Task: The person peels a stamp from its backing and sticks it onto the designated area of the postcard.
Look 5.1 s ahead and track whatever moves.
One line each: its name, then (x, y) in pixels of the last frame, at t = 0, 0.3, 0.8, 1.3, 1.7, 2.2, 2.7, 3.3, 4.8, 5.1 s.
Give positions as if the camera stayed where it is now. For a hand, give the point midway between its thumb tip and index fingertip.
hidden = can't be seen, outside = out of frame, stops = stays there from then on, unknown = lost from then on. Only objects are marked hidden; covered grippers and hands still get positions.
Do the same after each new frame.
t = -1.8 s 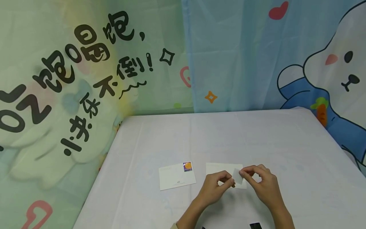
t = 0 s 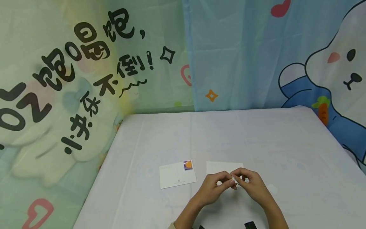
white stamp backing paper: (234, 179) (233, 179) (232, 176) (230, 176) (230, 176) (233, 173) (236, 169) (256, 168) (285, 183) (284, 184)
right hand: (236, 173) (235, 173) (238, 168) (236, 174) (237, 172) (241, 169) (247, 166) (266, 162) (298, 182) (299, 182)

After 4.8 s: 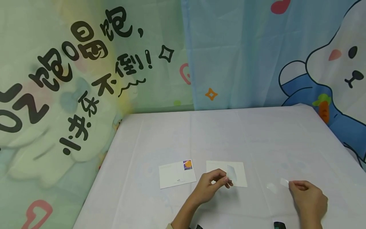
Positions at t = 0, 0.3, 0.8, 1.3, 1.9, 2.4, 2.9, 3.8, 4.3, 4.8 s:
purple stamp: (231, 173) (231, 173) (232, 173) (232, 174) (235, 175) (229, 177) (236, 166) (239, 166) stops
left hand: (234, 177) (234, 177) (234, 177) (236, 179) (232, 175) (229, 168) (236, 159) (240, 159) stops
right hand: (298, 181) (299, 182) (282, 169) (244, 169) (242, 174) (239, 178) (245, 167) (249, 168) stops

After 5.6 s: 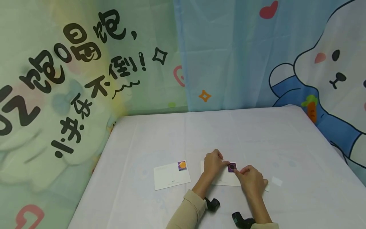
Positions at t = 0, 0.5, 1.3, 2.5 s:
left hand: (231, 159) (230, 156) (219, 168) unknown
right hand: (243, 169) (243, 169) (230, 166) (231, 170)

